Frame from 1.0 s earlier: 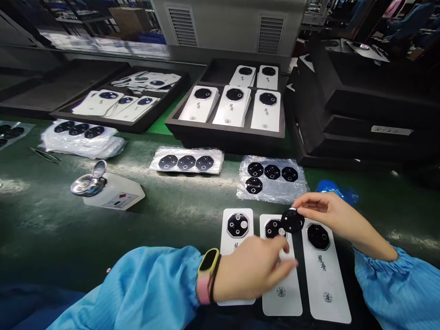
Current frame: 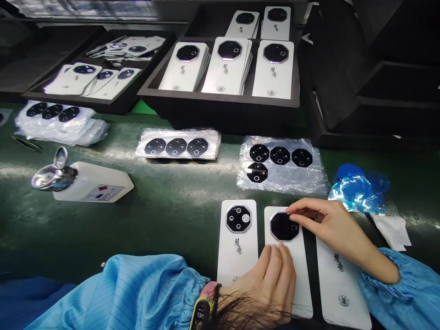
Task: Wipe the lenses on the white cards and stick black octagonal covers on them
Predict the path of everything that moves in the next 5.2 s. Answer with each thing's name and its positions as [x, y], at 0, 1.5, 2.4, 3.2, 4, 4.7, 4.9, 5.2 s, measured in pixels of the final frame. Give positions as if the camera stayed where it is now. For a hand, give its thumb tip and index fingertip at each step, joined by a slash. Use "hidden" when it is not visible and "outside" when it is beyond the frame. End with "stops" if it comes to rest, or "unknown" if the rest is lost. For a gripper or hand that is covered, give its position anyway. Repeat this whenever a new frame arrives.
right hand: [290, 213]/[285, 216] [292, 211]/[284, 217] [292, 210]/[282, 217] [290, 207]/[281, 216] [295, 213]/[278, 215] [297, 214]/[278, 217] [305, 215]/[278, 220] [302, 211]/[283, 207]

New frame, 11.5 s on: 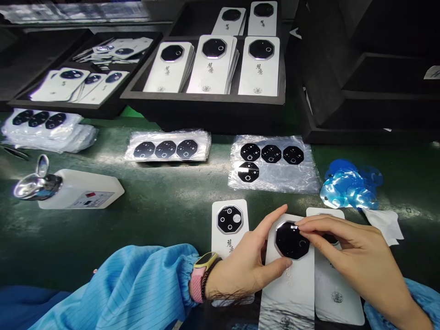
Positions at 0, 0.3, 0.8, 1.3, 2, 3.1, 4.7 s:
white card with black octagon: [289, 271] [289, 272] [289, 271] [287, 272] [286, 271] [285, 272] [286, 289]
black octagonal cover: [292, 240] [294, 241] [293, 239] [293, 237] [291, 236] [287, 238] [292, 259]
left hand: [289, 261]/[285, 206] [290, 262]/[285, 205] [289, 260]/[286, 205] [286, 256]/[286, 206] [287, 252]/[287, 205] [283, 246]/[285, 204] [280, 254]/[291, 241]
right hand: [306, 220]/[297, 231] [306, 218]/[299, 229] [306, 223]/[296, 230] [311, 225]/[297, 231] [309, 237]/[291, 236] [298, 237]/[286, 236] [302, 245]/[286, 250]

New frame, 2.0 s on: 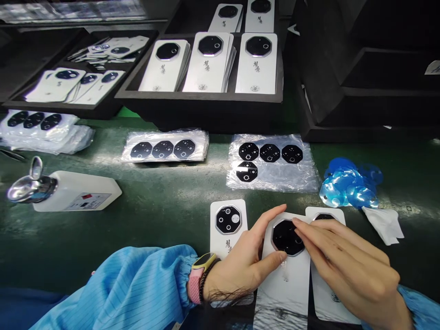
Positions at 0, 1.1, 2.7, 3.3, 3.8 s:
white card with black octagon: [284, 272] [283, 274] [283, 292] [284, 319] [294, 295]
black octagonal cover: [289, 237] [286, 239] [289, 262] [290, 295] [293, 254]
left hand: [285, 252]/[286, 205] [281, 247]/[283, 204] [278, 255]/[290, 241] [284, 307]/[311, 245] [289, 258]/[299, 225]
right hand: [307, 237]/[289, 236] [296, 238]/[285, 236] [300, 246]/[284, 251] [307, 259]/[295, 272] [309, 236]/[293, 244]

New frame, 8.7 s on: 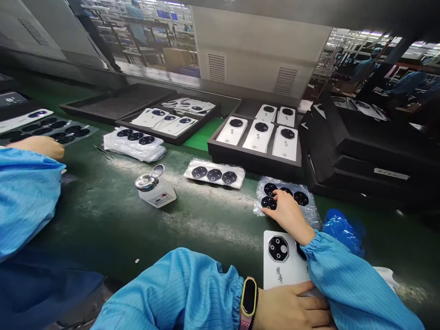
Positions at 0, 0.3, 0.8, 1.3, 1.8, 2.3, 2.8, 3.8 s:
black octagonal cover: [269, 204] [270, 204] [299, 232] [290, 235] [288, 241] [286, 235] [281, 242] [281, 242]
left hand: outside outside [281, 235]/[281, 242] [286, 234]/[275, 240] [287, 278]/[286, 284] [279, 277]/[280, 269] [277, 270]/[281, 263] [276, 269]/[280, 261]
right hand: [264, 201]/[268, 195] [264, 199]/[268, 194] [302, 238]/[291, 214] [299, 239]/[290, 224] [291, 232]/[289, 234] [289, 225]/[284, 221] [286, 230]/[280, 232] [287, 232]/[279, 235]

